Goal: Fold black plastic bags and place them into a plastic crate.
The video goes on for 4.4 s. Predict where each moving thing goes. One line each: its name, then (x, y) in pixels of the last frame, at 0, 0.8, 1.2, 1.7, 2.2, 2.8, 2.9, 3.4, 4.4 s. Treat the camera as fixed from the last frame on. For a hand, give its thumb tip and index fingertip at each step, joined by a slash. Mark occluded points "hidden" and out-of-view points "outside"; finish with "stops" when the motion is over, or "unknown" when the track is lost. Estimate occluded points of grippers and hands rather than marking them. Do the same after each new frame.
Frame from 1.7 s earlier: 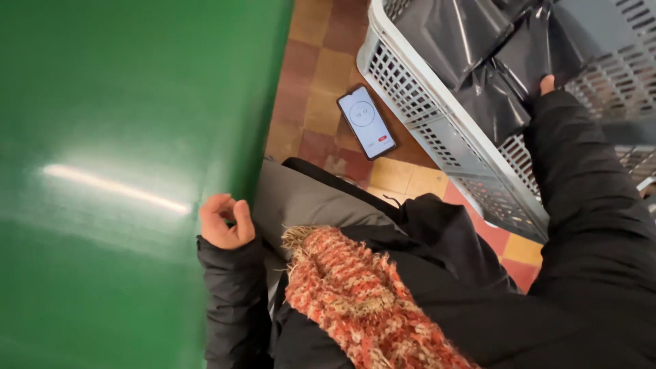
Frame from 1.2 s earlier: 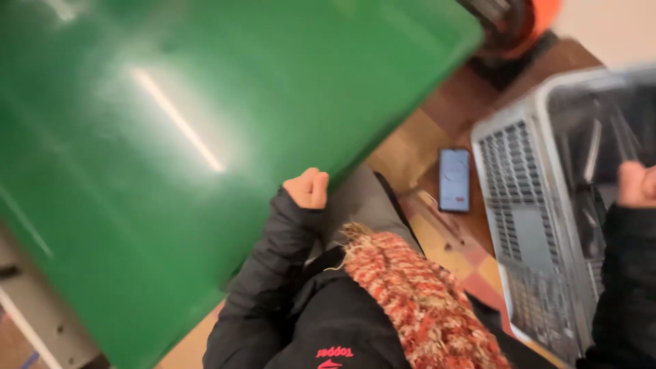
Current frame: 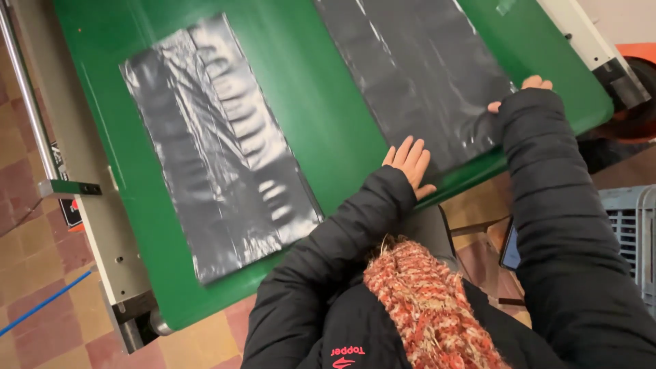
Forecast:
black plastic bag: (418, 72) (425, 77) (402, 131) (398, 123) (401, 138) (406, 155) (416, 159) (439, 158) (434, 135)
black plastic bag: (218, 152) (218, 152) (218, 152) (218, 152) (218, 152) (218, 152) (218, 152) (218, 152) (143, 215)
left hand: (431, 188)/(423, 151) (401, 183)/(401, 176) (343, 144)/(339, 135) (330, 79)/(316, 71) (303, 116)/(345, 119) (364, 205)/(360, 196) (386, 212)/(381, 207) (407, 144)/(392, 146) (246, 262)/(229, 246)
right hand: (491, 105)/(532, 84) (523, 93)/(523, 81) (486, 122)/(492, 121) (426, 66)/(436, 34) (442, 93)/(438, 85) (411, 206)/(402, 175) (392, 210)/(385, 185) (454, 183)/(454, 176) (275, 227)/(262, 226)

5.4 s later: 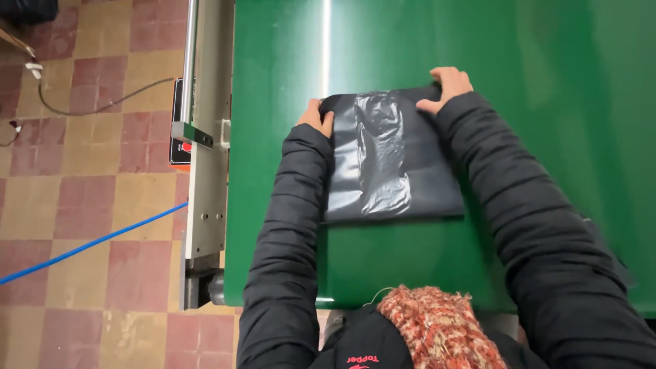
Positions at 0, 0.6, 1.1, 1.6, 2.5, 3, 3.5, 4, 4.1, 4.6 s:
black plastic bag: (613, 261) (613, 261) (613, 261) (613, 261) (612, 267) outside outside outside outside hidden
black plastic bag: (390, 154) (381, 168) (388, 181) (415, 206) (622, 264) outside outside outside outside hidden
left hand: (330, 111)/(319, 101) (290, 144)/(331, 145) (344, 234)/(344, 225) (392, 212)/(378, 203) (593, 236)/(583, 208) outside (535, 304)/(521, 298) (534, 296)/(518, 298) (533, 292)/(516, 297) (569, 312)/(551, 310)
right hand: (421, 100)/(436, 72) (438, 174)/(436, 170) (383, 238)/(372, 210) (433, 233)/(428, 230) (645, 276)/outside outside unknown

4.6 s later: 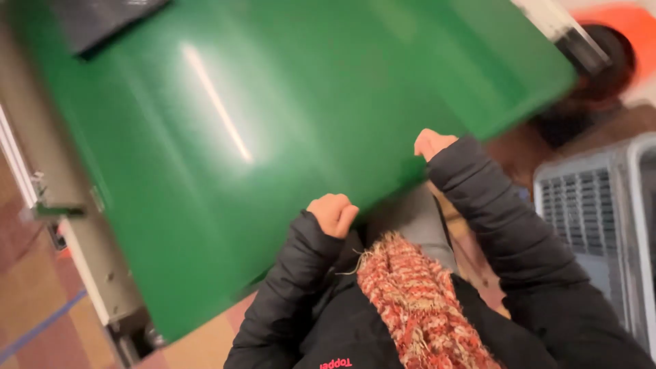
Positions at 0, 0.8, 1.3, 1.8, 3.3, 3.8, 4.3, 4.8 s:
black plastic bag: hidden (387, 9) (377, 21) (375, 43) (367, 118) (377, 115) (391, 114) (398, 115)
black plastic bag: (108, 15) (108, 15) (108, 15) (108, 15) (108, 15) (108, 15) (108, 15) (176, 145)
left hand: (350, 205)/(343, 210) (400, 173)/(395, 145) (401, 152)/(391, 115) (364, 145)/(361, 143) (266, 116)/(304, 113) (345, 169)/(340, 165) (364, 111)/(350, 115) (282, 228)/(252, 196)
right hand: (418, 138)/(413, 140) (472, 65)/(492, 50) (479, 52)/(488, 24) (495, 51)/(487, 39) (425, 114)/(417, 111) (363, 167)/(351, 142) (410, 124)/(397, 116) (325, 203)/(313, 170)

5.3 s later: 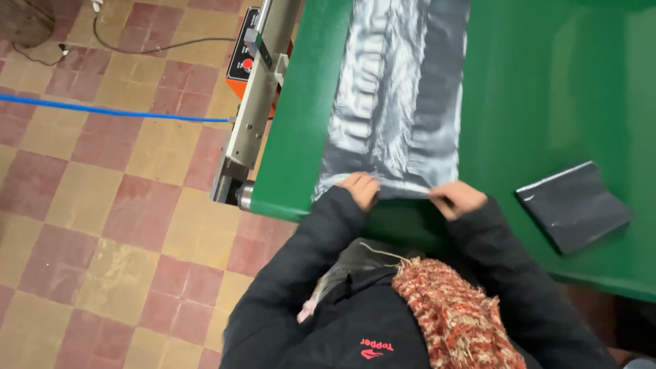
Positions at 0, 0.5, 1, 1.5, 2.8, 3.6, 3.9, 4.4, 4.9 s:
black plastic bag: (574, 207) (574, 207) (574, 207) (574, 207) (574, 207) (566, 199) outside outside outside
black plastic bag: (398, 92) (440, 111) (429, 99) (430, 102) (470, 152) (590, 197) outside outside outside
left hand: (375, 199)/(376, 186) (378, 85)/(374, 80) (384, 59)/(372, 46) (332, 93)/(368, 99) (431, 144)/(420, 136) (531, 178)/(523, 170) (649, 245)/outside (527, 231)/(509, 229) (525, 226)/(507, 231)
right hand: (433, 198)/(433, 192) (502, 113)/(509, 109) (455, 78)/(470, 57) (471, 132)/(466, 124) (457, 178)/(472, 164) (576, 197)/(627, 162) outside outside outside

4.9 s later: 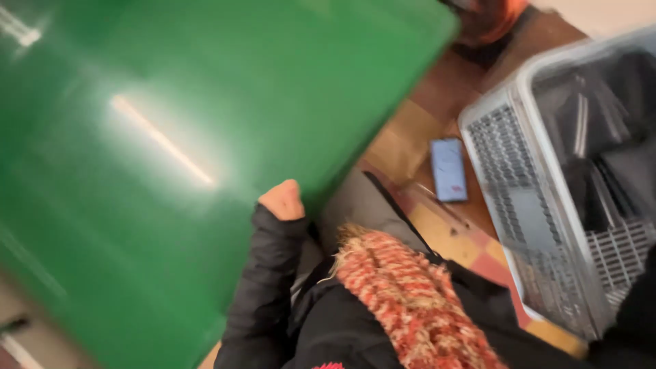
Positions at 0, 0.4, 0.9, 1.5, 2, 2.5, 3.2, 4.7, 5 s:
black plastic bag: hidden hidden outside outside (288, 36) (248, 86) (293, 105) (316, 120) (335, 112)
left hand: (292, 186)/(291, 197) (289, 202)/(286, 208) (314, 195)/(304, 199) (355, 159)/(335, 122) (359, 151)/(329, 118) (283, 195)/(280, 190) (214, 95)/(198, 92) (291, 127)/(293, 142) (301, 115)/(289, 117)
right hand: (463, 136)/(473, 136) (368, 77)/(385, 86) (416, 77)/(429, 100) (395, 28)/(414, 1) (404, 40)/(421, 26) (427, 103)/(398, 68) (310, 36)/(312, 5) (340, 145)/(328, 129) (360, 117)/(354, 112)

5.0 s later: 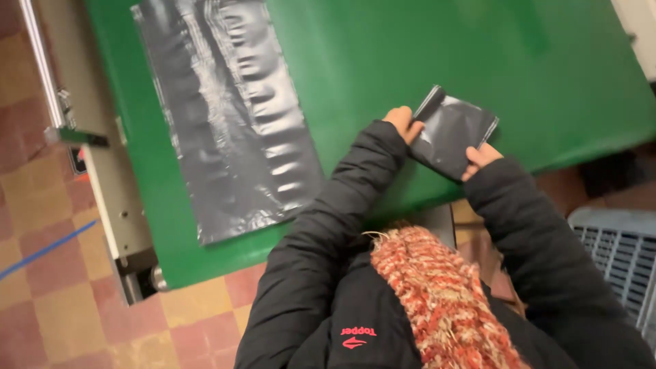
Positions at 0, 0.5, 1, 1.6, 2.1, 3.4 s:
black plastic bag: (231, 115) (207, 120) (211, 111) (289, 103) (286, 98) (302, 128)
left hand: (421, 122)/(407, 120) (295, 222)/(274, 186) (257, 212)/(255, 202) (225, 73)/(218, 71) (262, 91)/(273, 91) (285, 128)/(275, 132)
right hand: (469, 148)/(462, 142) (347, 170)/(336, 153) (333, 183)/(320, 178) (335, 57)/(343, 51) (323, 61)/(326, 46) (336, 144)/(333, 138)

